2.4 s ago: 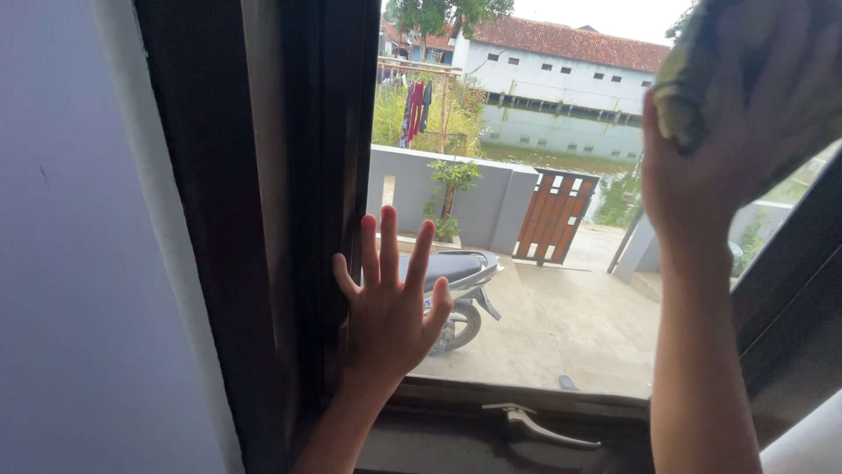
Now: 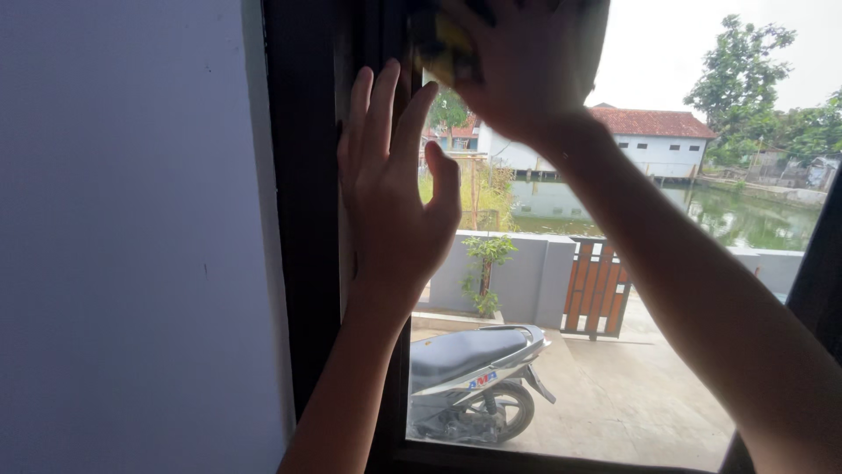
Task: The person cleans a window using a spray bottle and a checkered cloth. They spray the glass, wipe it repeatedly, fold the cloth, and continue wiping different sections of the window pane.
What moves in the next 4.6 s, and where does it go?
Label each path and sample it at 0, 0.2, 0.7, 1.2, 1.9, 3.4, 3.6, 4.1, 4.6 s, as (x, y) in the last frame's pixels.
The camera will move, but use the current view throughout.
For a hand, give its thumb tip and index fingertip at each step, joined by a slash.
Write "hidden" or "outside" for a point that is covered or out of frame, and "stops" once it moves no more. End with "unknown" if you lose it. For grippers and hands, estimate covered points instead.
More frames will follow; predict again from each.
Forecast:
yellow and black checkered cloth: (507, 39) (492, 239) (602, 300) outside (725, 43) (616, 294) (638, 261) (665, 275) (729, 323)
left hand: (436, 149)/(433, 90) (405, 169)/(407, 109) (496, 180)/(516, 135) (483, 127)/(481, 71) (470, 94)/(468, 35) (445, 320)/(456, 264) (433, 330)/(452, 268) (435, 340)/(447, 277) (458, 339)/(470, 276)
right hand: (440, 116)/(425, 34) (461, 313)/(424, 267) (552, 342)/(550, 287) outside (630, 63)/(671, 14) (566, 327)/(568, 284) (556, 297)/(577, 259) (587, 303)/(620, 267) (632, 340)/(669, 304)

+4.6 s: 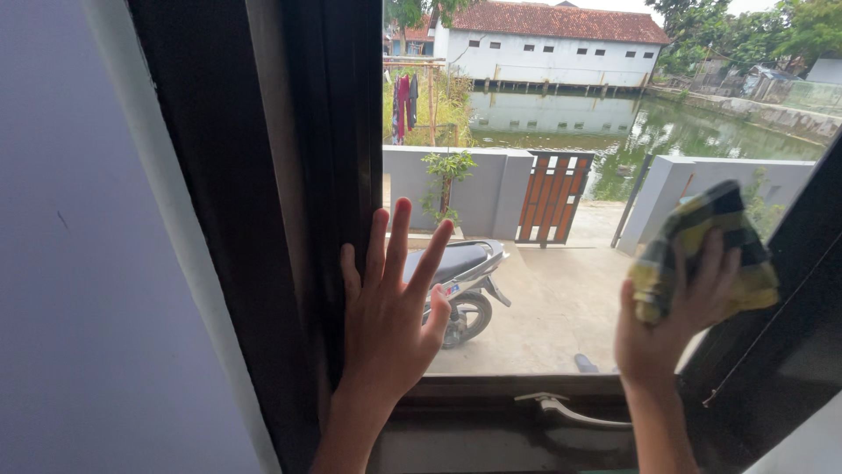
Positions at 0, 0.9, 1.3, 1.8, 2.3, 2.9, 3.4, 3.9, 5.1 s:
yellow and black checkered cloth: (703, 257) (619, 284) (441, 357) (720, 307) outside outside (465, 50) hidden (614, 21)
left hand: (439, 293)/(449, 226) (390, 350)/(404, 290) (379, 405)/(361, 360) (446, 339)/(453, 294) (460, 201)/(482, 125) (446, 87)/outside (399, 95)/outside (374, 187)/(337, 96) (408, 217)/(422, 162)
right hand: (609, 281)/(646, 243) (563, 320)/(581, 282) (448, 415)/(405, 362) (652, 339)/(669, 293) outside outside (417, 112)/(388, 38) unknown

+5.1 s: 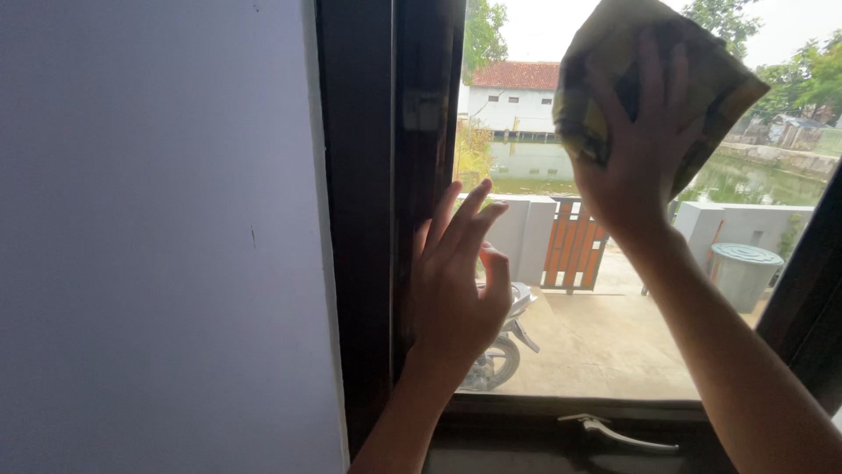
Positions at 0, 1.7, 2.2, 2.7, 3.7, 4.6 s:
yellow and black checkered cloth: (651, 95) outside outside outside outside outside
left hand: (486, 253)/(499, 208) outside outside outside outside outside

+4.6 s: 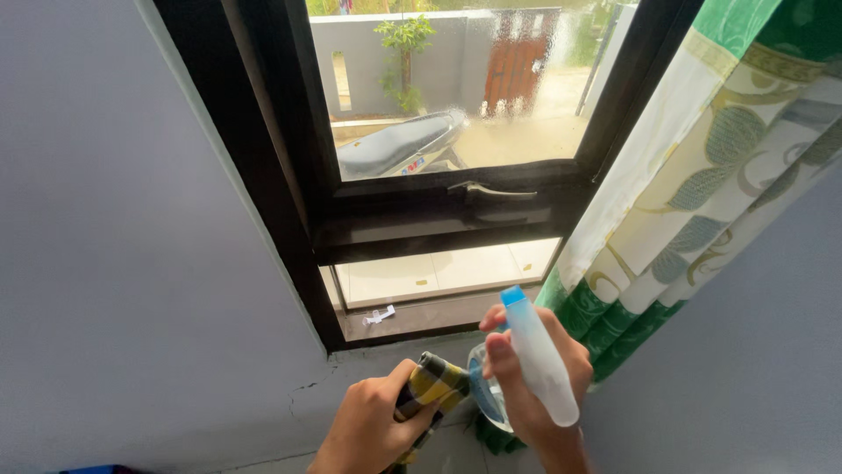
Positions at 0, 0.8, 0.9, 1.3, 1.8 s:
yellow and black checkered cloth: (426, 395) (434, 142) (438, 150) (456, 166) (439, 277)
clear spray bottle with blue nozzle: (518, 369) outside outside (744, 23) (566, 182)
left hand: (434, 409)/(417, 389) (453, 148)/(430, 99) (454, 153)/(436, 105) (470, 166)/(452, 128) (447, 273)/(433, 251)
right hand: (495, 335)/(497, 323) outside outside outside (523, 133)/(527, 135)

